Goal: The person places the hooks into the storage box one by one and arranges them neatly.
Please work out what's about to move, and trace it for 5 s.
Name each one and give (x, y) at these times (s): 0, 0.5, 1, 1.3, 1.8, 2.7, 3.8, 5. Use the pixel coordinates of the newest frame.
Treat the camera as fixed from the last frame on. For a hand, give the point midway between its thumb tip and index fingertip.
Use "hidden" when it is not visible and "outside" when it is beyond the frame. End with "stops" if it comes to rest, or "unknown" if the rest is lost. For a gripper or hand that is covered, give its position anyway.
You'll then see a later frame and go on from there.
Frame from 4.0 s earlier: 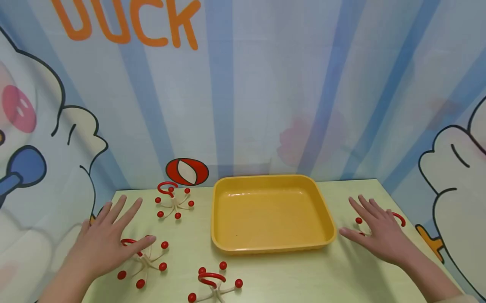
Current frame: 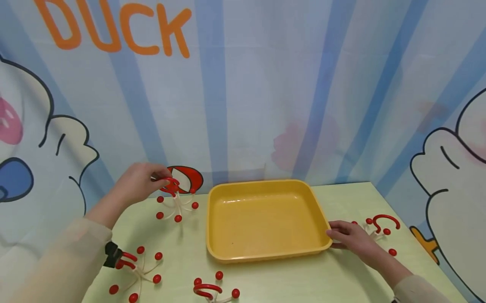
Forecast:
red and white multi-prong hook: (177, 199) (197, 195) (221, 197) (230, 199) (237, 202) stops
left hand: (176, 180) (196, 176) (221, 176) (230, 180) (238, 183) (238, 187) (234, 186) (181, 209)

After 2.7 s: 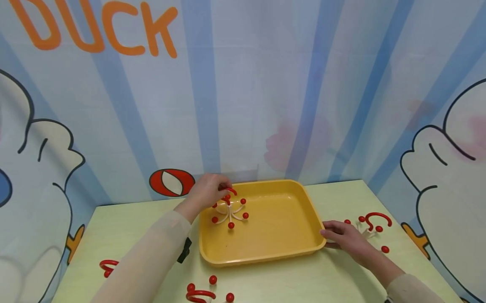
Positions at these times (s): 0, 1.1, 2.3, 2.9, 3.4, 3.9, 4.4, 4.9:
red and white multi-prong hook: (111, 268) (111, 268) (111, 268) (111, 268) (111, 268) (111, 268) (111, 268) (128, 301)
left hand: (231, 189) (227, 188) (172, 214) (137, 235) (127, 245) (126, 255) stops

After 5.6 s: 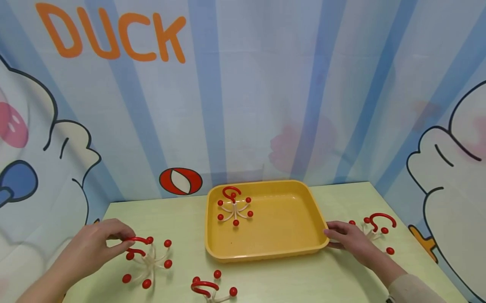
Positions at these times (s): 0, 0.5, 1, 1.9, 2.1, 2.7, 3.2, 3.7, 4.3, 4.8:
red and white multi-prong hook: (148, 260) (161, 240) (184, 227) (229, 210) (237, 209) (259, 206) (269, 202) (275, 202) stops
left hand: (143, 236) (156, 217) (181, 203) (226, 187) (236, 186) (258, 184) (269, 181) (275, 182) stops

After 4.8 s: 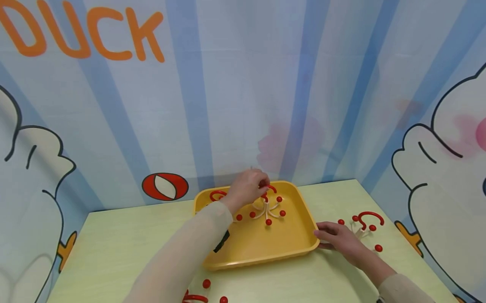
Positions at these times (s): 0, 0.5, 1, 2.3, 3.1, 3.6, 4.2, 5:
left hand: (266, 185) (266, 185) (262, 184) (241, 199) (213, 212) (198, 227) (190, 248) (190, 273)

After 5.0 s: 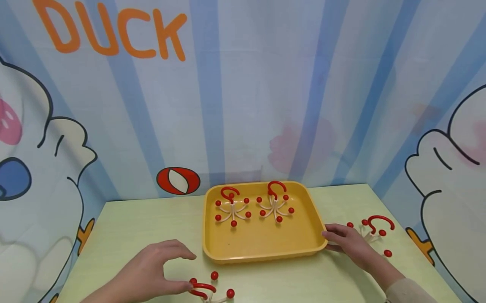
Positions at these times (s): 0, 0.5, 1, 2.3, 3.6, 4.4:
red and white multi-prong hook: (209, 296) (209, 296) (209, 297) (208, 279) (236, 230) (237, 229)
left hand: (200, 264) (199, 272) (201, 276) (206, 251) (233, 206) (237, 208)

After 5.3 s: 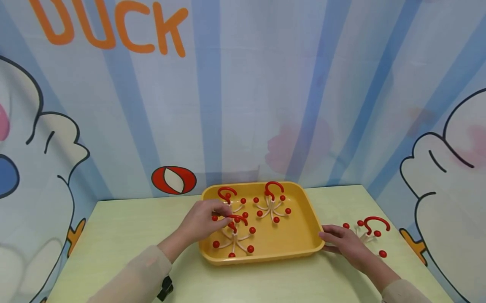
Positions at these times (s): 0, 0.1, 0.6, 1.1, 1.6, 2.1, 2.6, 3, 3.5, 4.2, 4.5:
left hand: (233, 214) (232, 214) (231, 215) (228, 214) (222, 215) (209, 216) (203, 221) (200, 224) (203, 230) (205, 234) (205, 235)
right hand: (311, 225) (311, 225) (311, 225) (311, 225) (311, 225) (312, 223) (321, 216) (325, 211) (335, 205) (355, 211) (361, 214)

